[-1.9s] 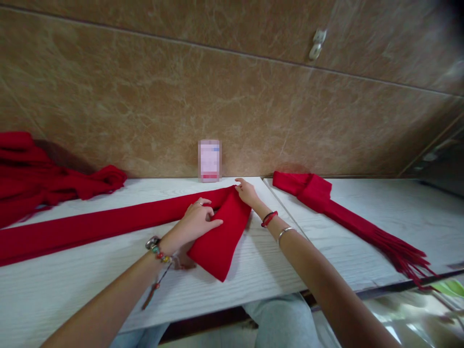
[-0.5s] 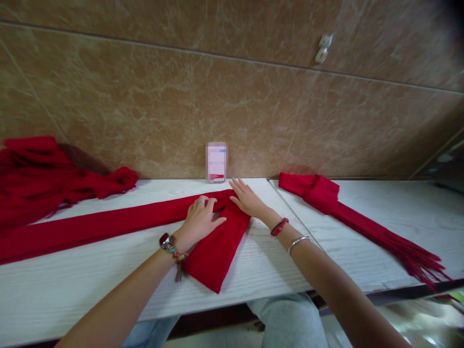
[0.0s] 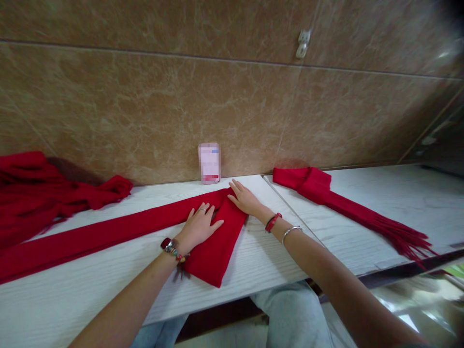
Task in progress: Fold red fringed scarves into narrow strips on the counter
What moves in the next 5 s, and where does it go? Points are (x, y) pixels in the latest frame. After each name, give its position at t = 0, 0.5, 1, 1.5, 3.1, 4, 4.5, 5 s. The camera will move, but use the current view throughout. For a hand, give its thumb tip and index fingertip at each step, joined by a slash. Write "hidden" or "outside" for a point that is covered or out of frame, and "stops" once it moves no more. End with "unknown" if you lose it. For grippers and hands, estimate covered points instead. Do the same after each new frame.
red fringed scarf: (177, 212) (179, 211) (176, 213) (176, 214) (183, 213) (181, 213) (184, 209) (194, 208)
left hand: (222, 220)/(214, 207) (221, 219)/(213, 201) (220, 219)/(209, 205) (221, 222)/(211, 206) (223, 221)/(224, 207) (224, 239)/(225, 216) (245, 211)/(247, 201) (316, 178)/(309, 177)
right hand: (229, 196)/(228, 183) (225, 200)/(224, 188) (223, 210)/(217, 199) (228, 211)/(223, 211) (225, 186)/(225, 183) (227, 203)/(223, 193) (290, 172)/(285, 174) (321, 166)/(311, 165)

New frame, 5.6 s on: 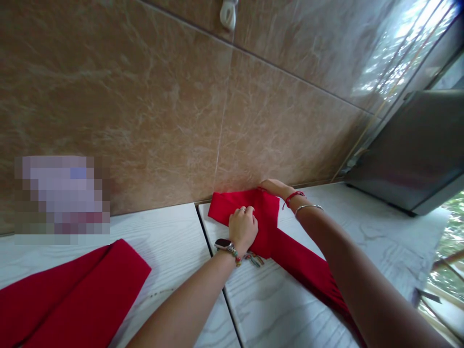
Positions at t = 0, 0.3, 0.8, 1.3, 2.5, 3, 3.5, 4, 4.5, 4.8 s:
red fringed scarf: (33, 300) (33, 300) (33, 300) (33, 300) outside outside outside (9, 311) outside outside
left hand: (253, 216)/(255, 213) (252, 217)/(254, 216) (252, 218)/(251, 216) (256, 221)/(258, 217) outside/(28, 295) outside unknown
right hand: (263, 189)/(260, 192) (264, 191)/(257, 192) (262, 188)/(259, 189) (261, 189)/(259, 192) (112, 286)/(102, 283) outside outside (91, 275)/(99, 251) (60, 299)/(83, 294) (45, 304)/(65, 291)

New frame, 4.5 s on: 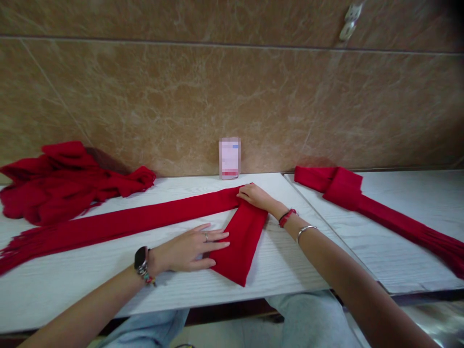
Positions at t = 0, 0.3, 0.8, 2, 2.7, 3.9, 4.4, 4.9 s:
red fringed scarf: (194, 206) (192, 207) (179, 212) (191, 207) (207, 214) (224, 219) (228, 228) (227, 225)
left hand: (215, 266)/(233, 250) (215, 275)/(235, 266) (202, 253)/(217, 235) (58, 214)/(69, 207) (192, 193)/(197, 185) (179, 197)/(181, 203) (179, 210)/(184, 211) (188, 203)/(188, 207)
right hand: (237, 196)/(240, 199) (237, 194)/(237, 194) (229, 199)/(222, 192) (149, 234)/(140, 231) unknown

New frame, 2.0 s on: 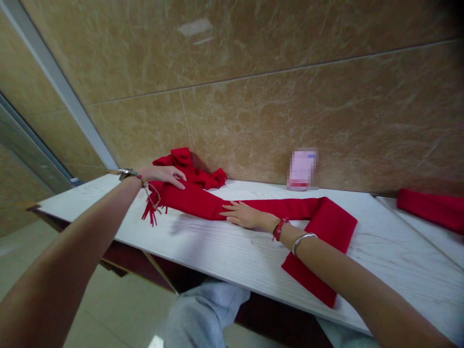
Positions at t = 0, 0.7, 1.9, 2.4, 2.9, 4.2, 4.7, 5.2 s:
red fringed scarf: (257, 207) (276, 217) (294, 224) (300, 234) (297, 232) (297, 224) (306, 227) (289, 231)
left hand: (186, 189)/(187, 186) (269, 193)/(270, 186) (252, 194)/(251, 200) (254, 206)/(255, 208) (261, 202)/(257, 205) (276, 220)/(281, 206) (295, 235)/(310, 206) (271, 227)/(300, 218)

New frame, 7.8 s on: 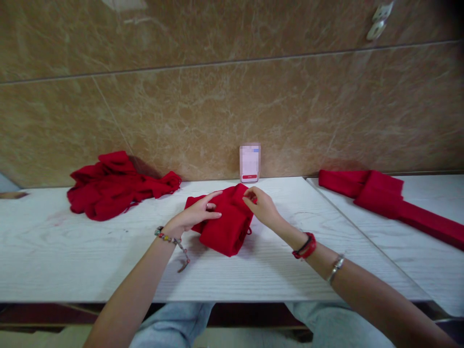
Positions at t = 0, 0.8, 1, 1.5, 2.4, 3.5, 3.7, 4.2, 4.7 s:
red fringed scarf: (228, 218) (228, 215) (231, 224) (235, 225) (239, 218) (242, 218) (243, 221) (247, 219) (246, 214)
left hand: (224, 216)/(224, 194) (215, 207)/(217, 200) (220, 217)/(224, 210) (201, 206)/(196, 197) (231, 224)/(226, 203) (235, 238)/(242, 238) (225, 242)/(237, 244) (232, 243)/(237, 210) (226, 213)/(231, 208)
right hand: (245, 200)/(242, 199) (277, 207)/(264, 198) (311, 235)/(297, 231) (262, 228)/(256, 222) (260, 214)/(252, 209) (258, 197)/(257, 199) (271, 200)/(272, 201) (258, 234)/(257, 213) (262, 234)/(255, 222)

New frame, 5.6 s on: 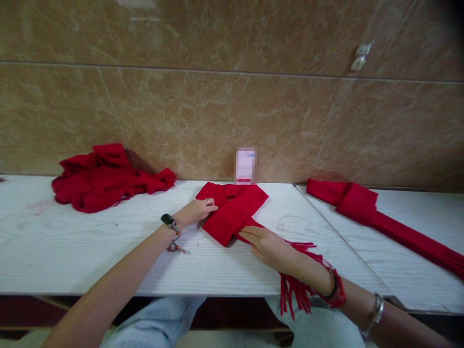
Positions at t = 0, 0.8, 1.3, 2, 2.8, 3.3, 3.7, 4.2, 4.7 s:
red fringed scarf: (236, 216) (235, 216) (236, 217) (236, 216) (234, 214) (247, 217) (245, 216) (243, 217) (238, 217)
left hand: (211, 211)/(217, 213) (204, 222)/(213, 215) (212, 217)/(218, 212) (224, 222)/(229, 213) (224, 219)/(227, 209) (234, 244)/(245, 225) (217, 226)/(235, 223) (213, 232)/(231, 224) (223, 224)/(231, 211)
right hand: (250, 239)/(236, 235) (251, 212)/(239, 206) (252, 245)/(233, 242) (255, 246)/(238, 238) (296, 257)/(257, 250) (268, 226)/(258, 213) (261, 231)/(256, 216) (268, 232)/(260, 219) (248, 230)/(238, 218)

